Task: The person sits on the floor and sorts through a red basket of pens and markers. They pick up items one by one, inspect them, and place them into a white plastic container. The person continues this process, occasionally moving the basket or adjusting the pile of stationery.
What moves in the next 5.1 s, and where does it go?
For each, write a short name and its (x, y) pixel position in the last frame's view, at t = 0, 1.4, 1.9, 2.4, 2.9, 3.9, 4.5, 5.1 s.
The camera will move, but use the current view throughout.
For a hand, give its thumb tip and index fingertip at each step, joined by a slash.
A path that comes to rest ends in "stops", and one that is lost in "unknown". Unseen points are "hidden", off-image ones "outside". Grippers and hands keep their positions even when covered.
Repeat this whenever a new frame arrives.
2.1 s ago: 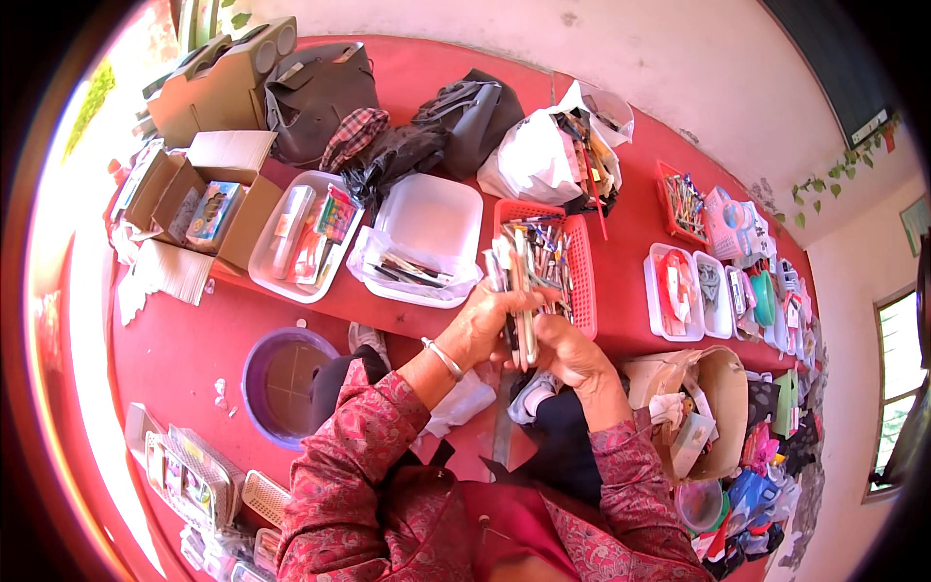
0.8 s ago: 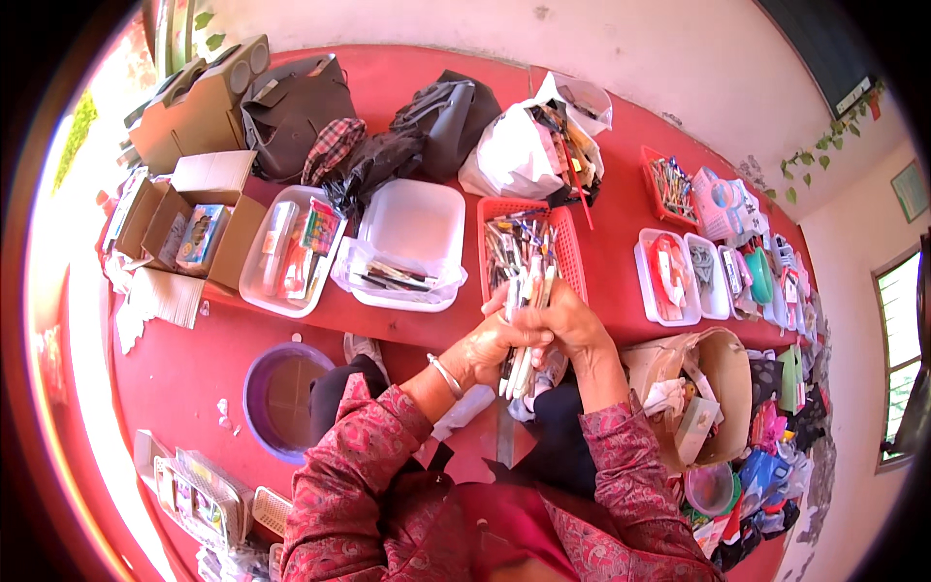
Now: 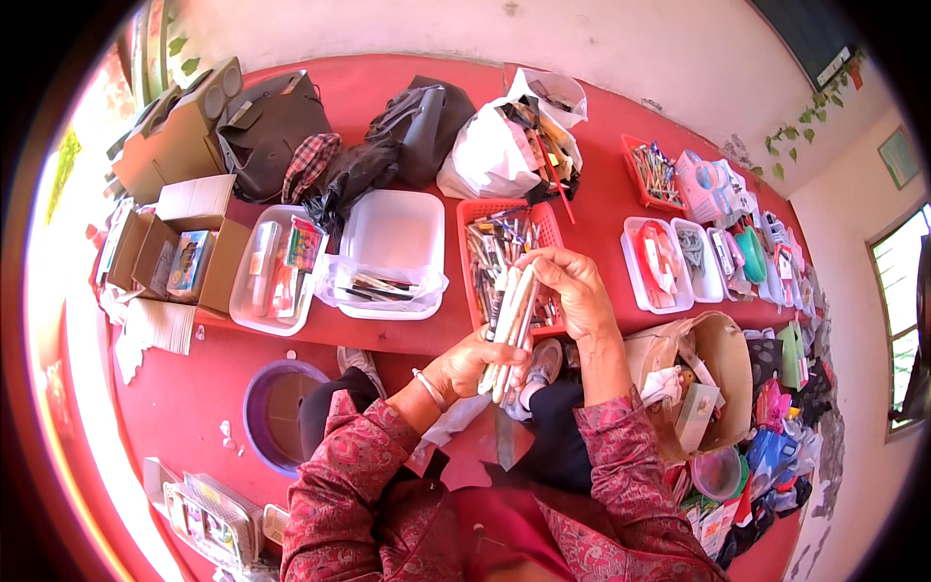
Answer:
bundle of white pens: (509, 332) (477, 296) (509, 298) (505, 304) (548, 275) (375, 287) hidden hidden
clear plastic bag of pens: (378, 287) (378, 287) (378, 287) (378, 287) (378, 287) (369, 286) (375, 288) (374, 250)
left hand: (521, 353)/(529, 345) (494, 296)/(499, 303) (527, 348)/(527, 343) (523, 349)/(527, 347) (385, 261)/(366, 265) (328, 253)/(336, 267) (321, 257)/(331, 270) (304, 212)/(316, 211)
right hand: (544, 255)/(525, 264) (539, 275)/(516, 276) (488, 304)/(487, 292) (497, 322)/(480, 315) (540, 258)/(539, 258) (393, 290)/(388, 286) (423, 289)/(431, 286) (427, 214)/(429, 219)

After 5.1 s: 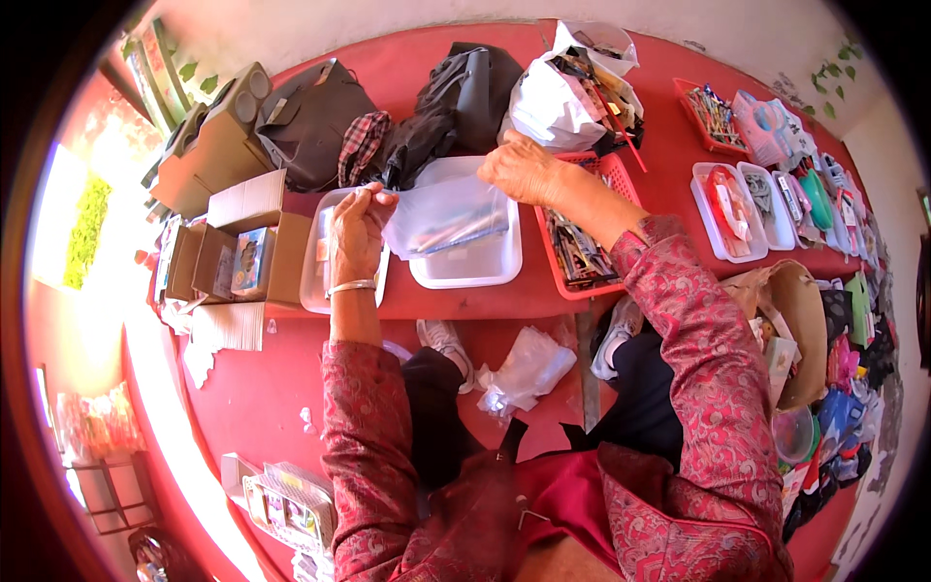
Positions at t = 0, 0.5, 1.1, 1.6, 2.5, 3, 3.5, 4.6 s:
clear plastic bag of pens: (445, 218) (429, 249) (451, 254) stops
bunch of green, teal and assorted pens: hidden hidden hidden hidden hidden (606, 254) (591, 275) (577, 265)
left hand: (364, 191)/(377, 188) (389, 227)/(396, 235) (370, 222)/(366, 210) (570, 344)/(579, 336) (567, 325)/(574, 313) (564, 279)/(566, 267) (558, 264)/(568, 244) (572, 272)/(582, 284)
right hand: (496, 175)/(498, 180) (470, 256)/(475, 256) (595, 218)/(596, 217) (600, 237)/(601, 235) (618, 231)/(624, 238) (602, 243)/(600, 253) (591, 272)/(592, 284) (577, 243)/(582, 260)

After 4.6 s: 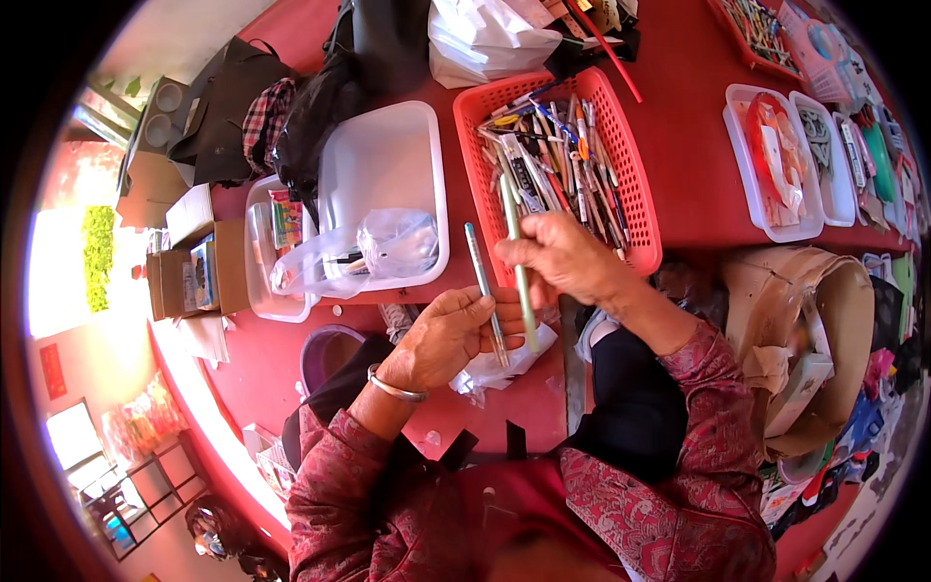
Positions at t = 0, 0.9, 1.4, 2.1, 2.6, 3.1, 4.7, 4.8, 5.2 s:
bunch of green, teal and assorted pens: (503, 279) (457, 281) (452, 277) (454, 274) (445, 279) (444, 283) (460, 290) (457, 288) (448, 284)
slim black and white refill pack: (522, 175) (522, 175) (563, 124) (578, 152) stops
left hand: (491, 296)/(519, 300) (471, 305)/(478, 322) (466, 299)/(475, 319) (460, 278)/(479, 289) (459, 281)/(476, 290) (456, 286)/(479, 298) (483, 302)/(485, 320) (479, 300)/(478, 318) (472, 300)/(474, 314)
right hand: (499, 248)/(516, 268) (533, 208)/(550, 201) (579, 174)/(599, 178) (530, 230)/(545, 235) (500, 252)/(515, 281) (487, 276)/(504, 273) (478, 184)/(503, 193) (488, 167)/(510, 170) (563, 157)/(565, 155)

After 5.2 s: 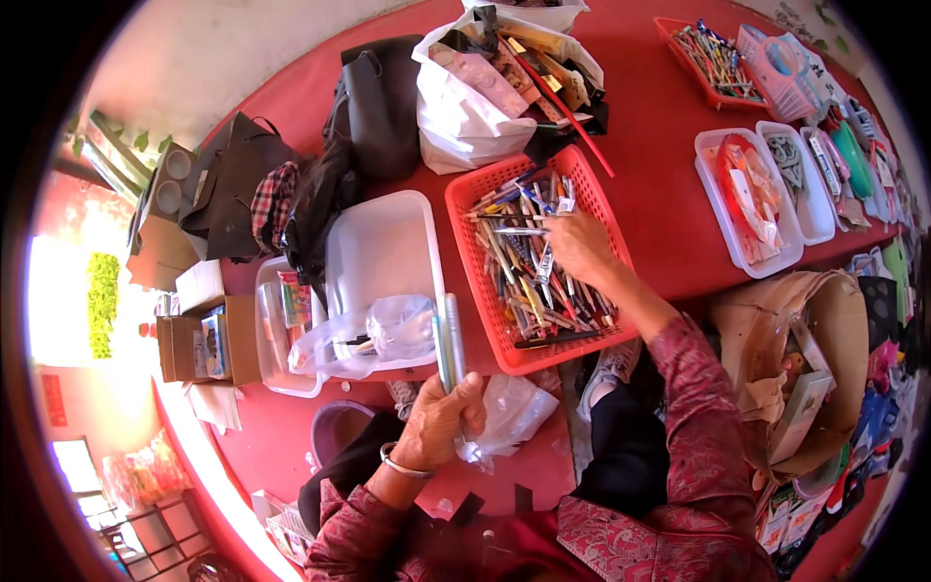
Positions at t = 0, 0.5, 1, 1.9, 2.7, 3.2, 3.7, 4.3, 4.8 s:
bunch of green, teal and assorted pens: (451, 364) (468, 366) (448, 369) (449, 375) (441, 377) (458, 377) (461, 403) (438, 464) (423, 453)
blue dotted pen: hidden hidden hidden hidden (564, 238) (497, 364) (476, 393) (441, 455) hidden
left hand: (473, 377)/(476, 389) (494, 389)/(506, 397) (486, 392)/(492, 394) (460, 380)/(473, 404) (465, 392)/(479, 376) (484, 388)/(499, 365) (488, 413)/(501, 425) (465, 509)/(474, 495) (442, 480)/(457, 478)
right hand: (548, 235)/(550, 233) (518, 376)/(514, 366) (519, 213)/(522, 215) (492, 310)/(481, 295) (577, 203)/(577, 216) (485, 321)/(494, 330) (456, 394)/(428, 385) (395, 415)/(410, 416) (422, 456)/(388, 440)

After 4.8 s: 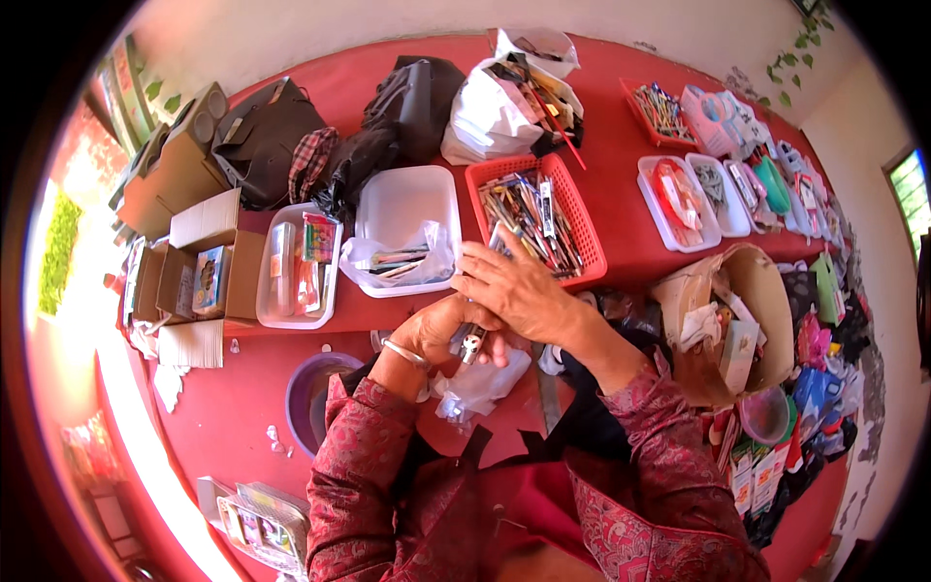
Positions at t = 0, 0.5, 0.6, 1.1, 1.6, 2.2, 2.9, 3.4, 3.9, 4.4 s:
clear plastic bag of pens: (397, 259) (397, 259) (397, 259) (397, 259) (389, 261) (396, 263) (402, 267) (409, 269) (396, 244) (393, 222)
bunch of green, teal and assorted pens: (484, 291) (508, 263) (490, 272) (471, 247) (366, 217) (399, 253) hidden hidden hidden hidden
left hand: (496, 317)/(502, 325) (479, 263)/(500, 242) (504, 286)/(512, 253) (452, 250)/(457, 233) (345, 253)/(331, 262) (351, 241)/(363, 246) (346, 239)/(359, 246) (361, 254)/(368, 264) (330, 206)/(342, 207) (318, 192)/(333, 184)
right hand: (483, 294)/(461, 275) (490, 289)/(488, 281) (476, 301)/(469, 294) (455, 281)/(456, 267) (346, 237)/(361, 240) (411, 266)/(412, 253) (433, 261)/(440, 244) (428, 256)/(456, 255) (430, 219)/(438, 212) (445, 177)/(445, 166)

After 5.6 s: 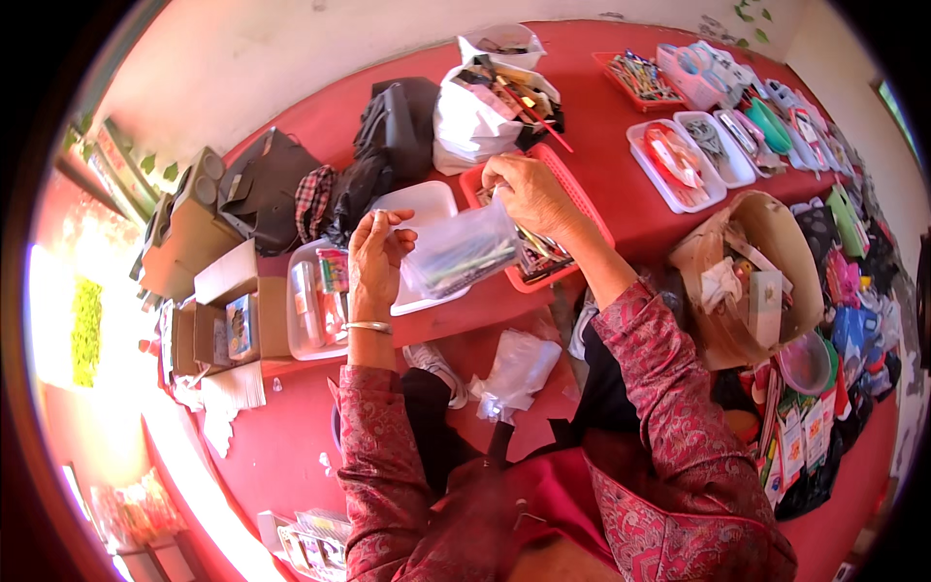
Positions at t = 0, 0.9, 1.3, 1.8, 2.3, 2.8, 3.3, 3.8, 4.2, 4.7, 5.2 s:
clear plastic bag of pens: (461, 252) (544, 261) (533, 264) (536, 262) (525, 249) (492, 235) (505, 253) (532, 275) (521, 259) (514, 268) (520, 254)
left hand: (380, 212)/(394, 221) (546, 231)/(543, 229) (544, 226)/(544, 234) (525, 210)/(526, 225) (494, 181)/(503, 191) (429, 171)/(442, 183) (479, 213)/(476, 216) (496, 196)/(503, 209) (500, 191)/(506, 206) (474, 205)/(473, 195) (473, 231)/(470, 223)
right hand: (503, 184)/(494, 180) (536, 213)/(534, 211) (521, 200)/(517, 195) (531, 231)/(522, 220) (507, 208)/(497, 217) (508, 173)/(495, 192) (492, 209)/(486, 220) (515, 238)/(515, 246) (503, 238)/(498, 240) (490, 222)/(493, 243) (518, 200)/(507, 213)

